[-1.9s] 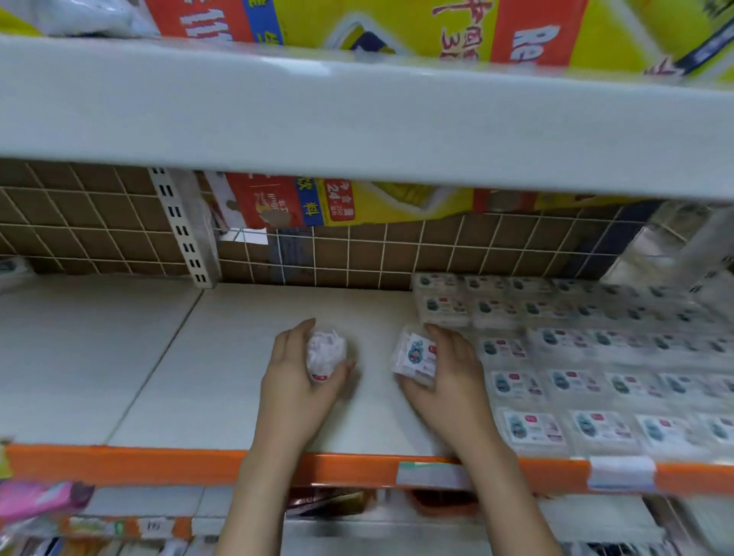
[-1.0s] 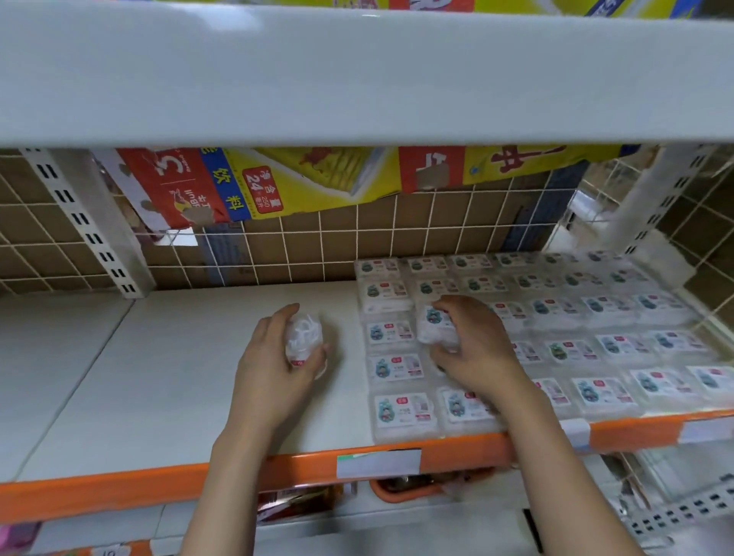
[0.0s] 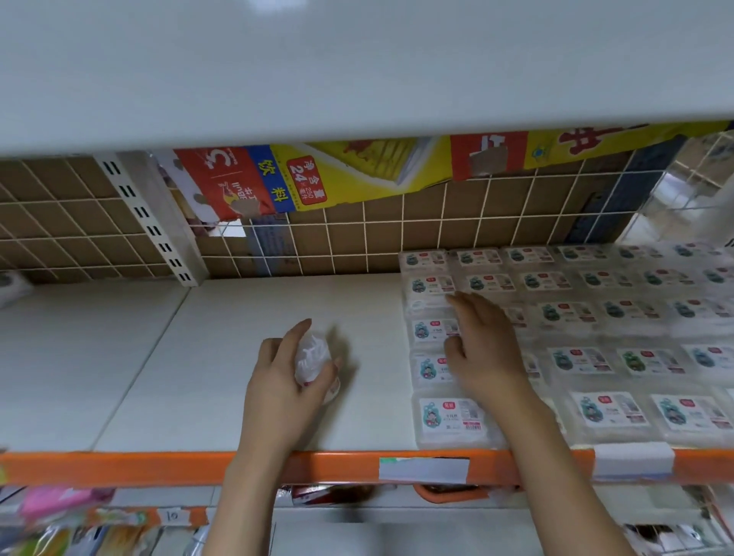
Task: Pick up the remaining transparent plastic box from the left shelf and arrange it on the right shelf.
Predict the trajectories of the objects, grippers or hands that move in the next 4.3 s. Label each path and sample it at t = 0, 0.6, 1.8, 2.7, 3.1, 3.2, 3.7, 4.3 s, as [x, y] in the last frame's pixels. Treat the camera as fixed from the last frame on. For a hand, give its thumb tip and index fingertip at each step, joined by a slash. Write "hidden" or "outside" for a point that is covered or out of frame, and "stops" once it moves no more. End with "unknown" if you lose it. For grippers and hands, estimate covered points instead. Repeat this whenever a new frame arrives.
small cylindrical plastic bottle: [314, 362] [149, 342] [208, 274] [203, 268] stops
left hand: [337, 363]/[314, 317] [150, 331]/[134, 298] [190, 298]/[201, 265] [140, 360]/[146, 345] [61, 365]/[80, 357] [31, 366]/[51, 358] outside outside
right hand: [456, 337]/[453, 299] [284, 330]/[298, 316] [282, 334]/[302, 327] [283, 332]/[301, 325] [139, 358]/[168, 346] [91, 362]/[126, 349] outside outside

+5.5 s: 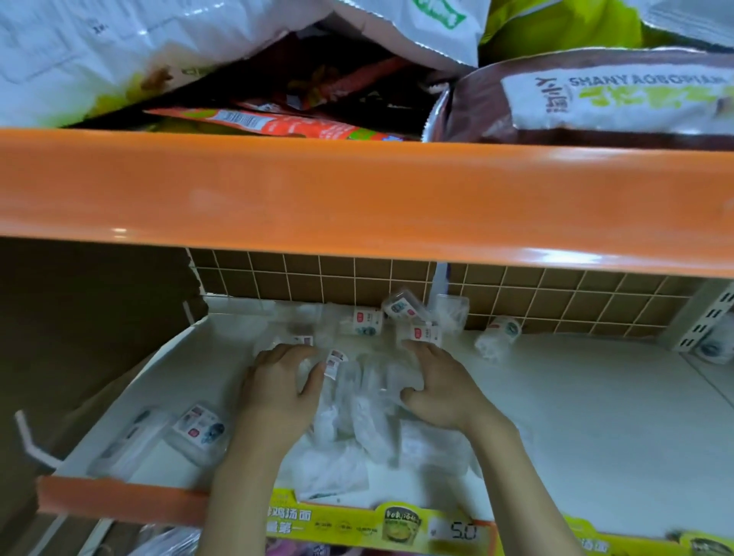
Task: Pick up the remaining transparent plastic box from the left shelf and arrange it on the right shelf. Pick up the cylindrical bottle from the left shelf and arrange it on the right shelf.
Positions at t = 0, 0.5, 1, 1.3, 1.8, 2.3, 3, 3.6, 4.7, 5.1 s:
transparent plastic box with label: [404, 376] [417, 361] [457, 378] [476, 382] [579, 387] [704, 413] [725, 413] outside outside outside
transparent plastic box with label: [373, 424] [373, 424] [374, 418] [377, 386] [495, 381] [636, 411] [639, 409] outside outside outside
left hand: [321, 362]/[313, 354] [366, 393]/[339, 359] [393, 439]/[386, 361] [395, 403]/[385, 330] [515, 402]/[494, 343] [666, 429]/[620, 348] [667, 425]/[626, 360] outside outside outside
right hand: [402, 387]/[399, 333] [399, 375]/[419, 326] [438, 390]/[462, 339] [454, 394]/[484, 343] [557, 402]/[583, 352] [682, 438]/[702, 382] [708, 431]/[729, 376] outside outside outside

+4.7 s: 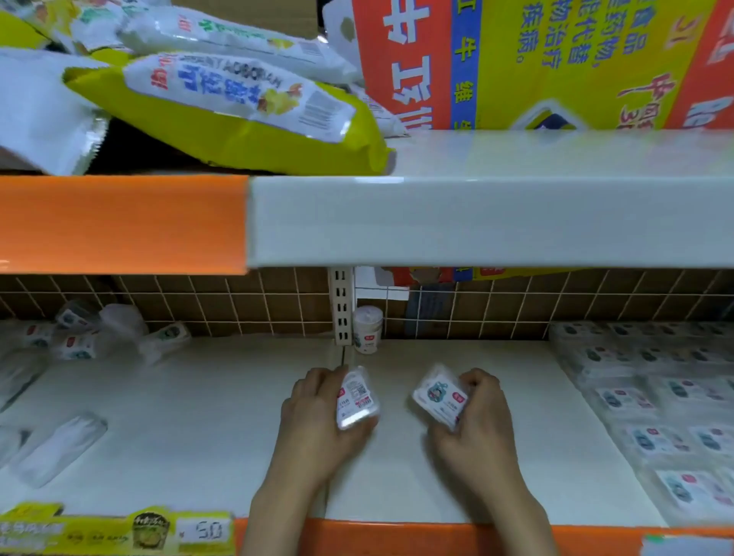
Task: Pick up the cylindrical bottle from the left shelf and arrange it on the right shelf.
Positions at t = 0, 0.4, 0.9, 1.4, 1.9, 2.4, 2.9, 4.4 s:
transparent plastic box with label: [442, 397] [573, 388] [604, 389] [612, 402] [617, 386] [628, 387] stops
transparent plastic box with label: [356, 398] [503, 407] [514, 407] [530, 413] [576, 408] [637, 420] [693, 436] [691, 427]
left hand: [379, 416]/[352, 360] [534, 425]/[476, 363] [546, 428]/[487, 371] [564, 433]/[502, 377] [613, 424]/[540, 378] [681, 438]/[593, 392] [721, 460]/[671, 403] [520, 453]/[461, 430]
right hand: [430, 427]/[454, 376] [564, 414]/[581, 365] [602, 419]/[618, 362] [618, 431]/[623, 374] [632, 398]/[614, 351] outside/[725, 365] outside [598, 412]/[581, 384]

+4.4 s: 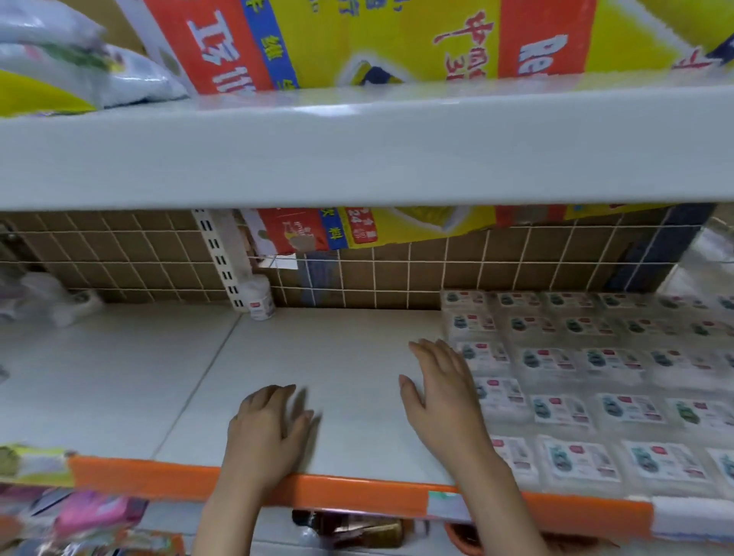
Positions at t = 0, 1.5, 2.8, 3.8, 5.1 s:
transparent plastic box with label: [42, 287] [42, 287] [42, 287] [37, 284] [27, 336]
left hand: [314, 409]/[297, 390] [54, 367]/[76, 356] outside outside outside
right hand: [410, 375]/[415, 349] [166, 360]/[187, 353] [8, 346]/[40, 332] [12, 295]/[30, 266] [1, 349]/outside

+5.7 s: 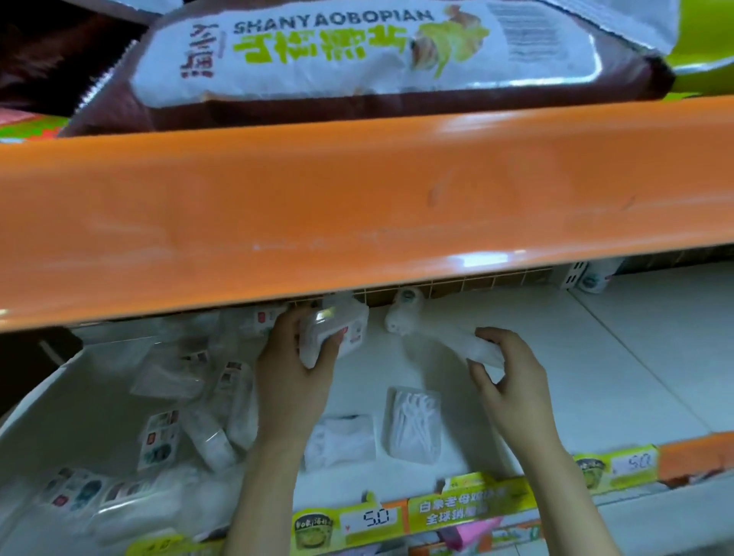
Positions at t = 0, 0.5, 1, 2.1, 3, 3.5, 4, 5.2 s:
transparent plastic box with label: [473, 347] [594, 363] [691, 380] outside outside outside outside outside
transparent plastic box with label: [333, 328] [432, 350] [540, 374] outside outside outside outside outside
left hand: [333, 331]/[310, 307] [463, 351]/[422, 319] [586, 401]/[539, 358] outside outside outside outside outside
right hand: [476, 361]/[474, 332] [598, 382]/[595, 356] [697, 399]/[683, 368] outside outside outside outside outside

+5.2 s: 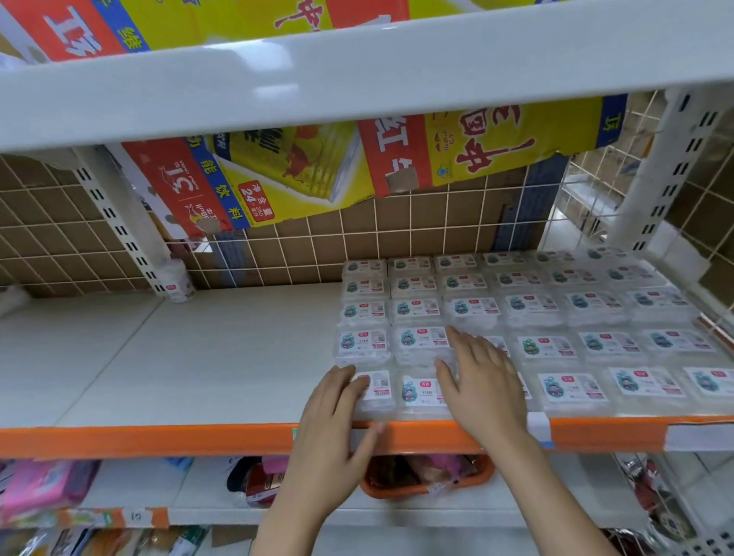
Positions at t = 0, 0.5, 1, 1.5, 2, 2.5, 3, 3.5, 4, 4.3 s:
transparent plastic box with label: [372, 387] [373, 381] [358, 379] [344, 377] [344, 377] hidden hidden hidden hidden hidden
left hand: [381, 420]/[369, 375] [375, 409]/[370, 362] [235, 380]/[240, 356] [75, 405]/[75, 382] [64, 386]/[84, 376] outside outside outside outside outside
right hand: [443, 362]/[453, 335] [454, 360]/[450, 328] [340, 343]/[346, 319] [189, 383]/[203, 356] [186, 383]/[199, 364] [108, 357]/[120, 340] [1, 375]/[8, 352] outside/[6, 350] outside outside

